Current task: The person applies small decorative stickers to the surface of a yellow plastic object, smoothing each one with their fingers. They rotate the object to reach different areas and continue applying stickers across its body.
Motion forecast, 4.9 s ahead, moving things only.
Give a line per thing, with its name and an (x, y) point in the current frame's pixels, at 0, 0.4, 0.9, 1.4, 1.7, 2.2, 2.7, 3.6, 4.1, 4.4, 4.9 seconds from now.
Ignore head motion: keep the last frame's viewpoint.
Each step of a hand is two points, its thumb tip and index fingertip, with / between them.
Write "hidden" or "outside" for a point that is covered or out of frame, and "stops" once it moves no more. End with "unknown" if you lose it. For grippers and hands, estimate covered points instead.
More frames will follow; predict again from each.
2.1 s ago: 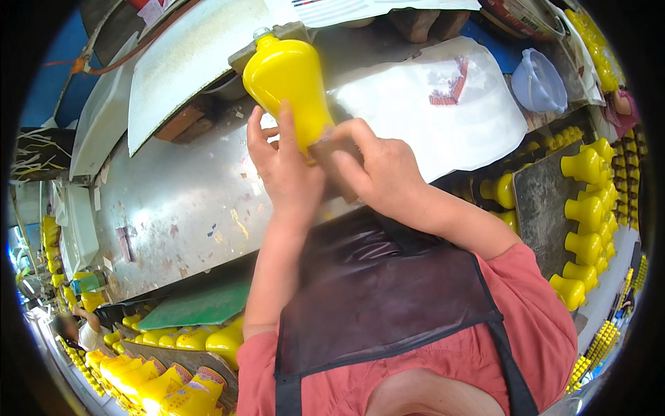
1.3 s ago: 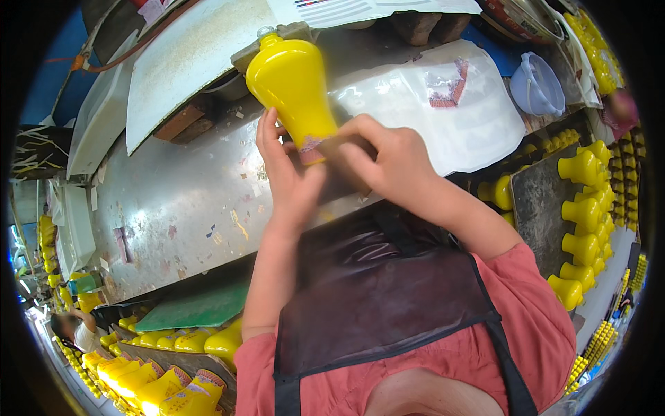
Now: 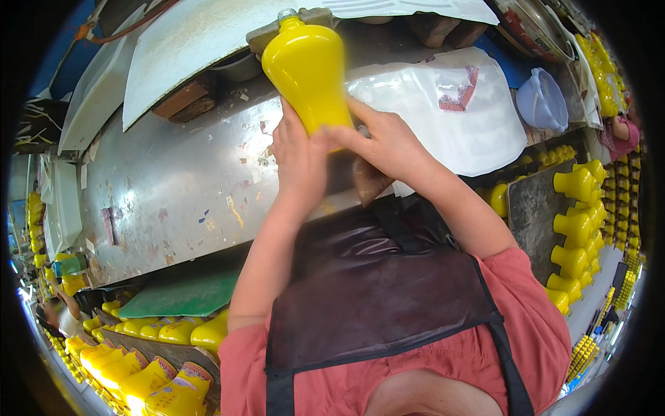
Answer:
brown flat scraper: (369, 180) (370, 177) (371, 172) (378, 158) (374, 157) (326, 104) (345, 113) (327, 97) (328, 111) (326, 133) (343, 99)
left hand: (321, 128)/(285, 93) (319, 126)/(285, 93) (327, 134)/(290, 96) (339, 147)/(282, 97) (323, 124)/(284, 96) (325, 139)/(289, 100) (323, 126)/(284, 94) (331, 146)/(291, 105) (332, 144)/(297, 107) (327, 145)/(295, 107) (345, 142)/(302, 88)
right hand: (333, 133)/(337, 101) (339, 125)/(335, 100) (333, 132)/(344, 104) (337, 122)/(348, 78) (338, 115)/(343, 82) (341, 106)/(327, 89) (350, 117)/(341, 91) (343, 104)/(327, 83) (343, 107)/(327, 87) (338, 131)/(318, 113) (357, 115)/(347, 93)

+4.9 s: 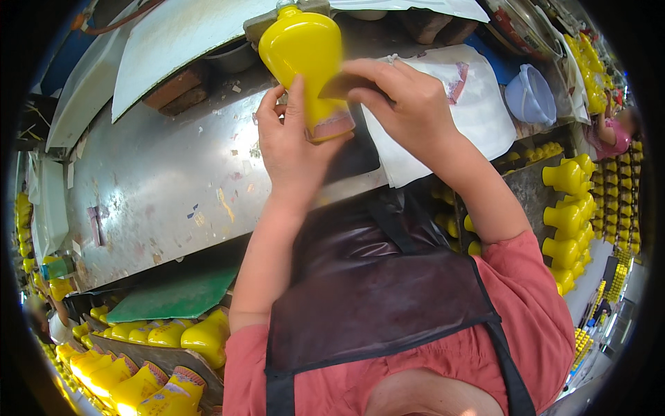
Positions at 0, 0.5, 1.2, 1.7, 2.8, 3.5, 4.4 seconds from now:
brown flat scraper: (341, 85) (350, 80) (369, 158) (377, 121) (370, 127) (361, 167) (360, 104)
left hand: (339, 133)/(299, 76) (342, 123)/(277, 81) (312, 103)/(270, 79) (314, 111)/(270, 84) (303, 123)/(279, 88) (315, 120)/(282, 87) (331, 129)/(279, 86)
right hand: (354, 101)/(345, 79) (365, 82)/(358, 59) (327, 108)/(329, 104) (365, 73)/(353, 93) (371, 101)/(357, 94) (332, 119)/(331, 103) (361, 96)/(352, 87)

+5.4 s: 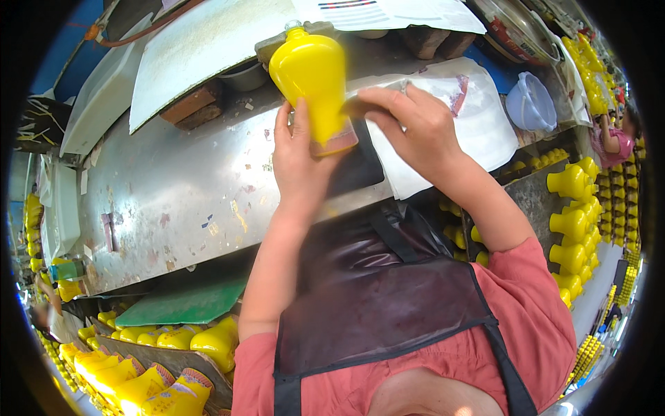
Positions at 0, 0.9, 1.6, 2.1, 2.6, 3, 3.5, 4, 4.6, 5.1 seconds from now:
yellow vase: (313, 87) (311, 88) (306, 87) (302, 83) (304, 84) (311, 89) (306, 87) (302, 98) (300, 109) (300, 108)
brown flat scraper: (359, 108) (347, 128) (349, 111) (341, 129) (347, 132) (333, 143) (334, 114) (462, 41) stops
left hand: (344, 143)/(303, 94) (342, 144)/(287, 97) (323, 144)/(285, 101) (316, 143)/(305, 112) (324, 140)/(309, 113) (327, 149)/(299, 114) (294, 104)/(263, 77) (300, 116)/(266, 90) (301, 127)/(282, 103) (301, 129)/(281, 102)
right hand: (373, 114)/(364, 93) (367, 128)/(357, 111) (357, 117)/(351, 88) (349, 128)/(341, 95) (355, 142)/(355, 127) (364, 164)/(345, 158) (352, 125)/(345, 106) (479, 36)/(472, 27) (502, 15)/(508, 21) (451, 9)/(450, 12)

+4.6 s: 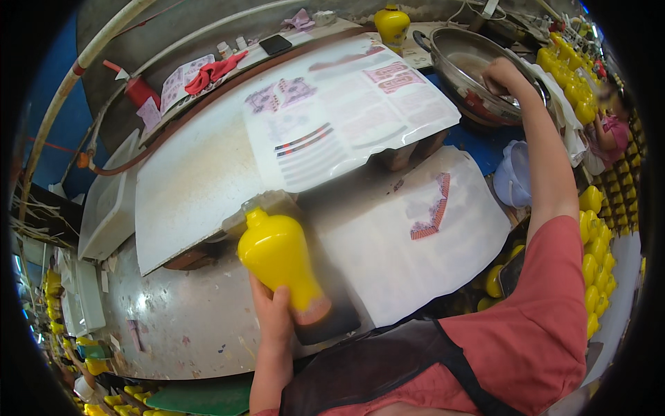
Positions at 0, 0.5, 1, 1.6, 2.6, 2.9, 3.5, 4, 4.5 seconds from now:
brown flat scraper: (438, 126) (439, 118) (447, 160) (339, 118) (400, 210) (427, 168) (434, 171) (402, 192) (414, 213)
purple floral decal: (295, 92) (295, 92) (295, 92) (292, 90) (361, 130) (357, 130) (357, 130) (352, 129) (371, 175)
pink border decal strip: (399, 82) (398, 87) (389, 109) hidden (406, 130) (395, 125) (400, 120) (412, 121) (412, 121)
left hand: (283, 284)/(265, 254) (283, 285)/(264, 253) (284, 280)/(265, 248) (293, 282)/(268, 251) (287, 279)/(244, 247) (287, 278)/(247, 245) (283, 276)/(248, 247) (284, 277)/(242, 245) (288, 274)/(254, 232)
right hand: (476, 71)/(484, 74) (422, 89)/(421, 90) (430, 124)/(413, 115) (325, 98)/(314, 93) (385, 165)/(362, 150) (421, 124)/(411, 112) (427, 132)/(416, 115) (380, 156)/(362, 139) (362, 177)/(370, 177)

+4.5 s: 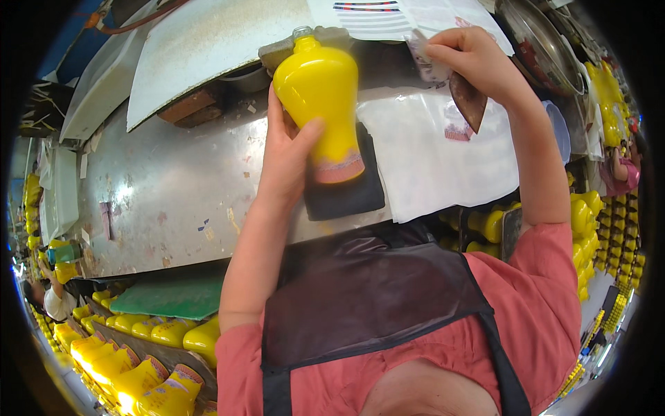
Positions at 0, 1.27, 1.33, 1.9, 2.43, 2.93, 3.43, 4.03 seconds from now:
brown flat scraper: (468, 102) (381, 145) (378, 144) (391, 164) (389, 173) (379, 174) (377, 175) (381, 170)
purple floral decal: (428, 57) (326, 99) (326, 99) (325, 101) (318, 100) stops
left hand: (324, 119)/(287, 75) (316, 127)/(273, 88) (320, 126)/(273, 88) (318, 121)/(271, 90) (301, 123)/(274, 80) (325, 124)/(296, 71) stops
right hand: (428, 48)/(431, 55) (342, 95)/(348, 50) (338, 95)/(343, 51) (355, 124)/(356, 57) (348, 121)/(353, 75) (342, 130)/(354, 73) (341, 133)/(353, 73) (346, 122)/(354, 69)

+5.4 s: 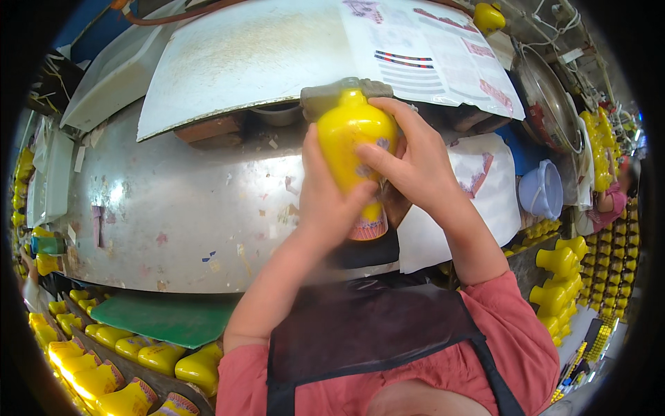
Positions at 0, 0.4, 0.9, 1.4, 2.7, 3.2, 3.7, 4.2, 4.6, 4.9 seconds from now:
brown flat scraper: (396, 208) (395, 202) (404, 198) (400, 209) hidden (408, 202) (397, 222) stops
purple floral decal: (372, 161) (366, 165) (371, 161) (373, 153) (368, 155) (357, 153) stops
left hand: (368, 186)/(311, 129) (373, 189)/(314, 132) (369, 186)/(315, 127) (364, 167)/(349, 121) (357, 166)/(328, 107) (349, 156)/(311, 108) (354, 165)/(327, 114) (365, 174)/(334, 114) (363, 175)/(329, 114) (369, 178)/(327, 115)
right hand: (370, 149)/(377, 103) (370, 161)/(355, 133) (374, 153)/(365, 110) (370, 159)/(369, 104) (394, 143)/(384, 129) (398, 174)/(394, 147) (371, 177)/(381, 128) (366, 188)/(379, 126) (369, 184)/(379, 125) (371, 184)/(379, 125)

